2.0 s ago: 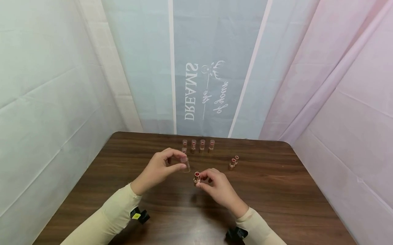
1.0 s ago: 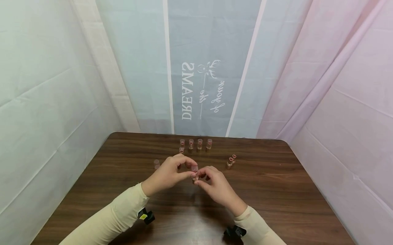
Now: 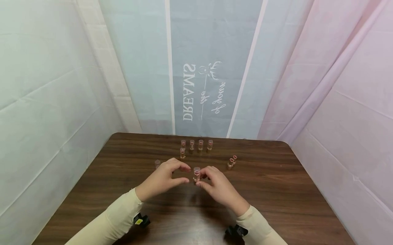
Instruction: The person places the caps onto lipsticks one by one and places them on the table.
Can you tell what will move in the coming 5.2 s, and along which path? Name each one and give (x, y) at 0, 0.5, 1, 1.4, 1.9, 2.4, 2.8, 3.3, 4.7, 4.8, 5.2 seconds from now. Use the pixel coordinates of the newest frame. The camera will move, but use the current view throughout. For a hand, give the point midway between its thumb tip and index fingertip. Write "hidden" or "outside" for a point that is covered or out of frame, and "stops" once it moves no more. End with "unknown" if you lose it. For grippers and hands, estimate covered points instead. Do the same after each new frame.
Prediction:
clear lipstick cap: (197, 173) (201, 170) (194, 150) (191, 148) stops
rose-gold lipstick: (196, 178) (199, 175) (193, 153) stops
left hand: (192, 178) (181, 176) (177, 173) (171, 168) (168, 166) (168, 166) (166, 164) (167, 164) (156, 160) (156, 161) (158, 163)
right hand: (199, 183) (203, 180) (196, 159) (193, 155) (195, 157) (195, 158) (197, 152) (210, 157) (225, 156) (227, 155) (233, 152)

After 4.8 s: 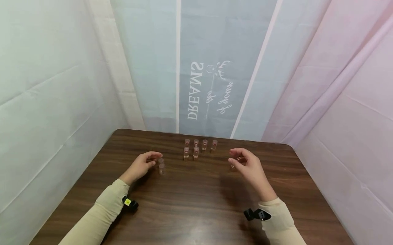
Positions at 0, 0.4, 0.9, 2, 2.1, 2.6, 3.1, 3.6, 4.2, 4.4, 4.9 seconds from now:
clear lipstick cap: (161, 161) (161, 161) (158, 159) (156, 152) (156, 152) (159, 153) (162, 154) (164, 157) (170, 158) (177, 156) (200, 159)
rose-gold lipstick: (239, 160) (239, 160) (239, 160) (238, 161) (238, 161) (240, 161) (243, 150) (224, 158) (207, 167) (205, 168) (203, 170)
left hand: (159, 159) (162, 162) (159, 160) (157, 152) (158, 152) (161, 153) (164, 155) (167, 157) (174, 159) (180, 157) (201, 157)
right hand: (233, 156) (240, 154) (247, 156) (241, 165) (240, 165) (242, 165) (242, 155) (224, 162) (209, 175) (207, 176) (205, 178)

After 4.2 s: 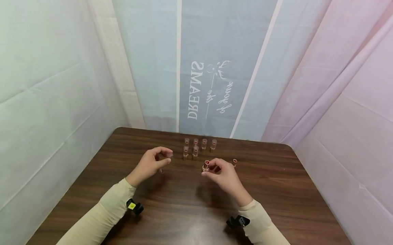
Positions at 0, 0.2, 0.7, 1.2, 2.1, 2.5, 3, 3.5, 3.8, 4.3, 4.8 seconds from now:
clear lipstick cap: (169, 157) (176, 154) (197, 157) (204, 162) (205, 167) (208, 163) (213, 162) (214, 159) (210, 147) (207, 147) (205, 149)
rose-gold lipstick: (206, 166) (204, 167) (202, 169) (203, 171) (203, 172) (206, 168) (210, 166) (211, 162) (207, 150) (205, 151) (205, 153)
left hand: (174, 158) (179, 156) (200, 156) (207, 162) (207, 167) (198, 165) (188, 169) (185, 169) (183, 168) (179, 166) (177, 164)
right hand: (207, 174) (205, 175) (204, 176) (203, 177) (203, 178) (206, 174) (209, 172) (211, 167) (209, 155) stops

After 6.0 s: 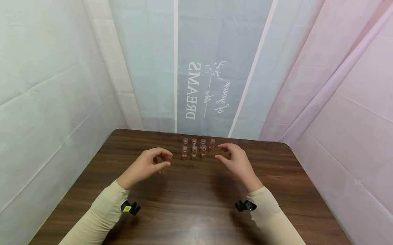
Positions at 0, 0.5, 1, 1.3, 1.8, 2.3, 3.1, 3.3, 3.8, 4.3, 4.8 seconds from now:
clear lipstick cap: (160, 171) (160, 171) (160, 171) (160, 171) (161, 167) (161, 165) (169, 164) (171, 165) (173, 166) stops
left hand: (173, 162) (173, 162) (167, 159) (164, 163) (164, 169) (163, 167) (172, 168) (173, 169) (175, 171) stops
right hand: (220, 153) (223, 158) (230, 155) (231, 154) (233, 154) (234, 155) (237, 160) (234, 162) (235, 166) (235, 167) (237, 162)

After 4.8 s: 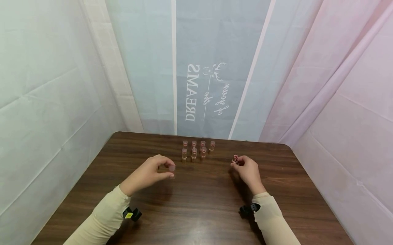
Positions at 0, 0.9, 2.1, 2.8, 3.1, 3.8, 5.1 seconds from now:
clear lipstick cap: (172, 170) (172, 171) (175, 174) (182, 170) (188, 166) (199, 164) (201, 170)
rose-gold lipstick: (235, 159) (219, 155) (200, 175) (200, 174) (200, 175) stops
left hand: (176, 175) (176, 175) (179, 178) (186, 174) (191, 170) (203, 166) (204, 173)
right hand: (238, 164) (219, 162) (201, 181) stops

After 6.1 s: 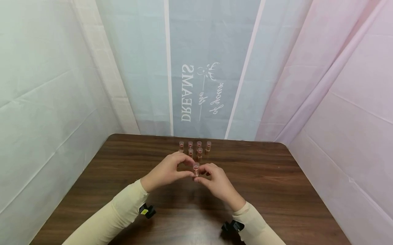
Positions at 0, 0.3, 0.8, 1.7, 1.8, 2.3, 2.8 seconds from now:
clear lipstick cap: (196, 168) (198, 164) (199, 164) (212, 149) (211, 147) (210, 146) (209, 150)
rose-gold lipstick: (196, 174) (198, 171) (198, 170) (210, 154) (209, 150) (208, 150) (208, 154)
left hand: (196, 172) (187, 171) (184, 172) stops
right hand: (197, 179) (198, 175) (200, 174) (213, 158) stops

